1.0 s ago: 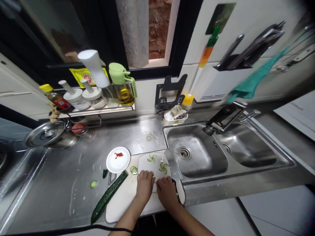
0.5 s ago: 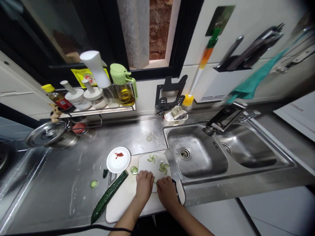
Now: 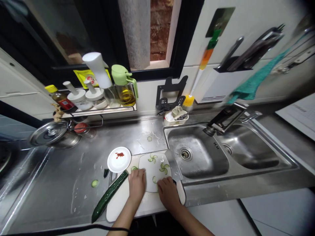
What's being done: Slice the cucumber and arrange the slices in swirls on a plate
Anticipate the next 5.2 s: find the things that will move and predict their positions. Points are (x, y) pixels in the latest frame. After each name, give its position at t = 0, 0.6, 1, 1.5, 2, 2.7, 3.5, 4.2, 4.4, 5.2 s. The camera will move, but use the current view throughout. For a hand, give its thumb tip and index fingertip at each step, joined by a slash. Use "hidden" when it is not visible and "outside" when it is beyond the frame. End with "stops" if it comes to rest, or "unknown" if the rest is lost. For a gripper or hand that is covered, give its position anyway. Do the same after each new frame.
small bunch of thin cucumber slices: hidden hidden hidden (152, 175) (153, 175) (154, 180) (155, 181) (156, 182) (156, 182) (154, 184)
left hand: (143, 173)/(145, 171) (133, 173)/(134, 171) (133, 172)/(134, 172) (151, 174)/(149, 176) (152, 171)/(153, 175) (151, 182)/(151, 182) (151, 184)/(153, 185) (151, 183)/(153, 185) (152, 183)/(154, 185) (132, 172)/(133, 170)
right hand: (160, 185)/(158, 186) (161, 186)/(159, 189) (160, 185)/(159, 188) (154, 174)/(153, 175) (155, 175)/(155, 177) (159, 177)/(158, 180) (158, 177)/(158, 180) (159, 179)/(159, 182) stops

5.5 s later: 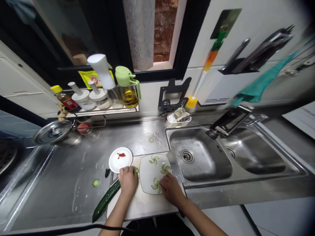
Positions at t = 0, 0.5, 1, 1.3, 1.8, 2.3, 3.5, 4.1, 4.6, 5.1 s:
small bunch of thin cucumber slices: hidden (138, 170) (146, 174) (146, 175) (147, 174) (144, 173) stops
left hand: (133, 171)/(134, 170) (136, 173)/(137, 174) (145, 171)/(143, 176) (145, 168)/(147, 176) (146, 173)/(146, 171) (141, 174)/(141, 175) (140, 175)/(141, 174) (135, 171)/(137, 169) stops
right hand: (161, 184)/(161, 187) (155, 178)/(151, 178) (149, 173)/(148, 174) (149, 175)/(147, 175) (152, 174)/(150, 175) (151, 171)/(148, 172) (148, 169)/(147, 171) (150, 170)/(148, 171) (153, 177)/(150, 179) (152, 177)/(149, 179)

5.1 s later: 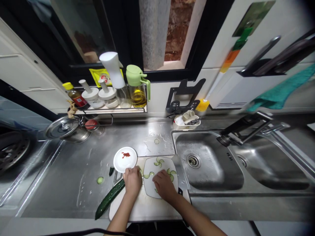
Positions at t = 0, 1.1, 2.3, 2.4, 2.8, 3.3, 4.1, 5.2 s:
small bunch of thin cucumber slices: hidden (144, 178) (149, 175) stops
left hand: (137, 171)/(139, 171) (144, 171)/(144, 179) (146, 172)/(148, 172) (146, 171)/(148, 173) (147, 170)/(148, 172) (146, 171)/(148, 170) (147, 170)/(149, 172) (122, 158)/(123, 158)
right hand: (156, 181)/(153, 182) (148, 179)/(146, 180) (154, 179)/(151, 180) (154, 179)/(151, 180) (153, 177)/(151, 180) (153, 177)/(151, 178) (153, 180)/(150, 177) (158, 186)/(156, 185)

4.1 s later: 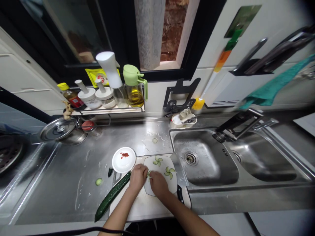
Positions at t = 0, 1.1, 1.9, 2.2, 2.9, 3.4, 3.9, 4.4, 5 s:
small red garnish piece: hidden hidden hidden (122, 159) hidden hidden hidden (149, 174) (149, 174)
left hand: (146, 169)/(148, 171) (121, 159)/(121, 158) (122, 163)/(122, 163) (122, 160)/(122, 159) (140, 173)/(141, 173) (148, 175)/(148, 177) (148, 175)/(148, 176) (131, 168)/(132, 168) (121, 156)/(121, 155)
right hand: (152, 178)/(149, 176) (158, 184)/(155, 184) (158, 182)/(156, 183) (158, 184)/(155, 184) (159, 182)/(156, 183) (156, 179)/(151, 176) (153, 179)/(148, 176) (156, 179)/(152, 176) (157, 180)/(153, 179)

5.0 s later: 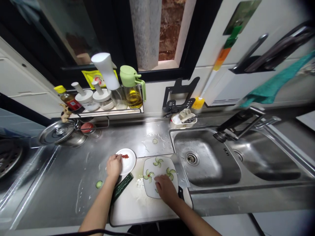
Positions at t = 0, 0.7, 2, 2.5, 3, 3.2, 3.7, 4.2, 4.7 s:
small red garnish piece: hidden (121, 156) hidden hidden (158, 163) stops
left hand: (121, 158)/(121, 156) (119, 157)/(120, 155) (158, 163)/(160, 163) (157, 162)/(160, 163) (151, 162)/(153, 160) (139, 162)/(140, 160) (122, 160)/(121, 158) (121, 162)/(122, 162) (149, 174)/(151, 174)
right hand: (158, 182)/(154, 181) (157, 183)/(154, 183) (165, 170)/(162, 168) (163, 168)/(159, 163) (164, 169)/(161, 165) (165, 171)/(162, 167) (162, 175)/(159, 173) (163, 177)/(160, 175) (172, 184)/(168, 182)

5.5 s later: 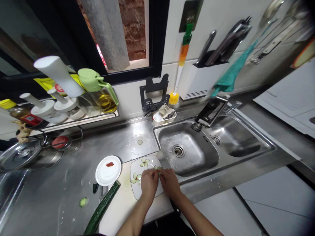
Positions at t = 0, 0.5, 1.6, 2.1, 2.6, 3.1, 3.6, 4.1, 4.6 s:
left hand: (156, 171)/(158, 174) (155, 171)/(156, 175) (153, 173)/(155, 173) (153, 173)/(157, 171) (154, 174)/(157, 172) (153, 174)/(156, 171) (112, 170)/(113, 167) (107, 166)/(107, 167) (106, 168)/(107, 169)
right hand: (163, 175)/(158, 170) (161, 173)/(158, 171) (157, 170)/(157, 173) (159, 170)/(157, 172) (159, 171)/(158, 172) (160, 171)/(158, 172) (155, 176)/(153, 177) (151, 178)/(149, 181) (151, 179)/(149, 181)

